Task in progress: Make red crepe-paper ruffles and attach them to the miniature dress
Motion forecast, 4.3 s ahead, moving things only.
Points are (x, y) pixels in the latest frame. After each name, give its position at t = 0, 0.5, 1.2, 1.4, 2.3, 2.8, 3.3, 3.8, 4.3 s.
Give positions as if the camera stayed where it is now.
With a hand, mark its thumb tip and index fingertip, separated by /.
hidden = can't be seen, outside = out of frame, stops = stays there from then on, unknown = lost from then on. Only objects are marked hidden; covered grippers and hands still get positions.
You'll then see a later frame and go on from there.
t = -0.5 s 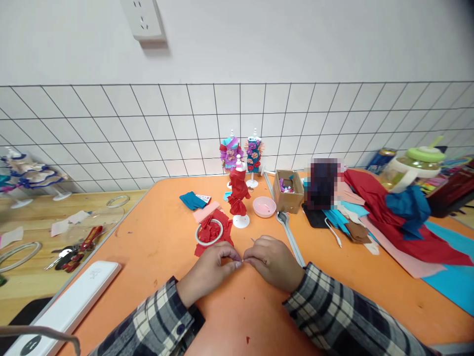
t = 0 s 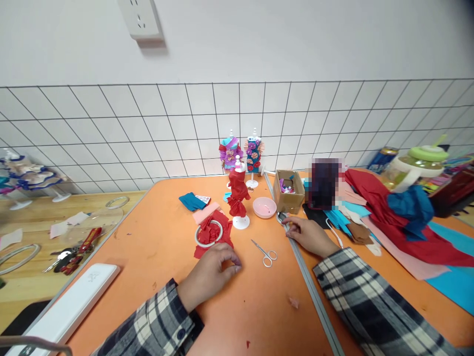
small red crepe-paper piece: hidden hidden hidden hidden hidden hidden (226, 245) (224, 243) (240, 255)
left hand: (237, 267)/(239, 270) (238, 269)/(241, 272) (291, 271)/(283, 255) (297, 267)/(289, 250) (291, 266)/(283, 250) (290, 263)/(282, 252) (213, 254)/(211, 247) (211, 251)/(210, 247) (225, 266)/(229, 259)
right hand: (289, 230)/(283, 227) (295, 234)/(290, 237) (290, 230)/(287, 233) (291, 231)/(288, 233) (298, 235)/(288, 235) (307, 229)/(298, 228) (282, 237)/(277, 236) (229, 246)/(231, 245) (260, 255)/(244, 252)

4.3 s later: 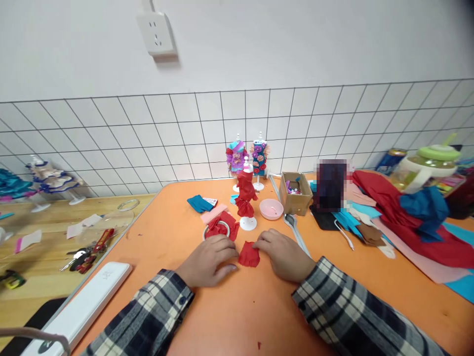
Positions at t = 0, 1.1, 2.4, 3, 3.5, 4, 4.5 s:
left hand: (235, 265)/(238, 258) (250, 266)/(251, 269) (249, 263)/(246, 267) stops
right hand: (268, 256)/(252, 253) (259, 256)/(259, 258) (254, 260)/(254, 262) stops

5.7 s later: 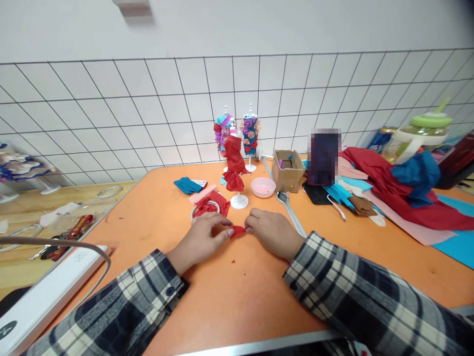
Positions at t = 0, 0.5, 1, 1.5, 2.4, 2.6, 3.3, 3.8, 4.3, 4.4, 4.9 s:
left hand: (233, 231)/(233, 228) (226, 220)/(227, 221) (241, 239)/(241, 223) (235, 232)/(234, 236) (232, 234)/(236, 237) (233, 232)/(234, 232) (230, 230)/(233, 232) (238, 245)/(240, 243) (241, 255)/(238, 249) (240, 250)/(233, 244) (241, 244)/(239, 248)
right hand: (248, 229)/(250, 230) (247, 231)/(249, 232) (243, 230)/(246, 231) (241, 232)/(239, 234) (243, 235)/(241, 236) (247, 231)/(244, 232) (241, 234)/(238, 230) (252, 233)/(243, 235) (253, 237)/(245, 236) (251, 239)/(243, 235) (250, 244)/(248, 246)

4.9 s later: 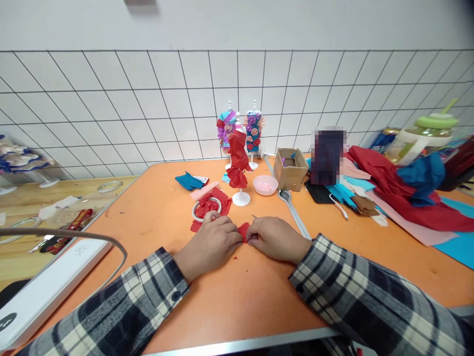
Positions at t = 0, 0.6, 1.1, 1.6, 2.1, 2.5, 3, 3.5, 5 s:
right hand: (252, 241)/(250, 243) (249, 238)/(248, 240) (247, 242)/(247, 245) (248, 240)/(249, 244) (250, 240)/(250, 244) (250, 239)/(249, 244) (251, 238)/(250, 243) (251, 239)/(251, 243) (250, 227)/(247, 227)

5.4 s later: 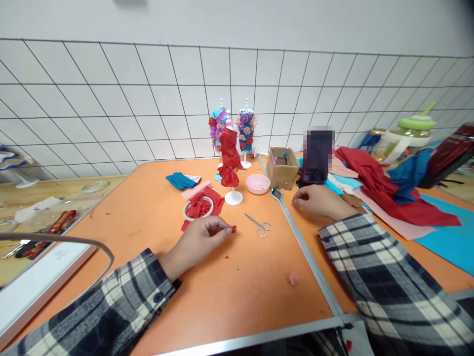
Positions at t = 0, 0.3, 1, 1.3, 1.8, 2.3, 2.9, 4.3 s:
right hand: (296, 200)/(295, 203) (288, 206)/(284, 205) (236, 224)/(239, 224) (235, 224)/(246, 218) (235, 227)/(240, 225) (234, 225)/(238, 223) (241, 235)/(237, 234) (243, 237)/(243, 238)

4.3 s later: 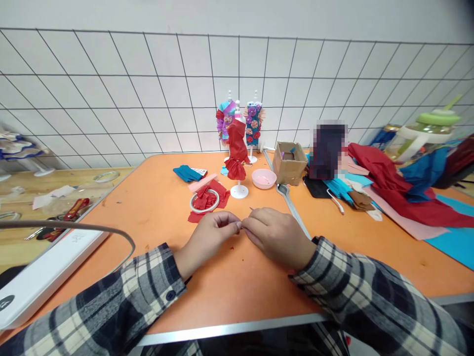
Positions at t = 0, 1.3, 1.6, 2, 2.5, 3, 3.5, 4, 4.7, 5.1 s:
small red crepe-paper piece: (240, 226) (245, 224) (245, 223) (242, 217) (245, 223) (237, 235) (240, 231) (239, 229) (244, 226) (244, 225)
right hand: (248, 228)/(248, 230) (246, 225)/(248, 225) (244, 230)/(249, 222) (251, 216)/(250, 215) (244, 225)/(249, 225) (249, 223)/(247, 224) (247, 225)/(244, 220) (251, 210)/(244, 206) (246, 220)/(246, 220) (248, 216)/(246, 217)

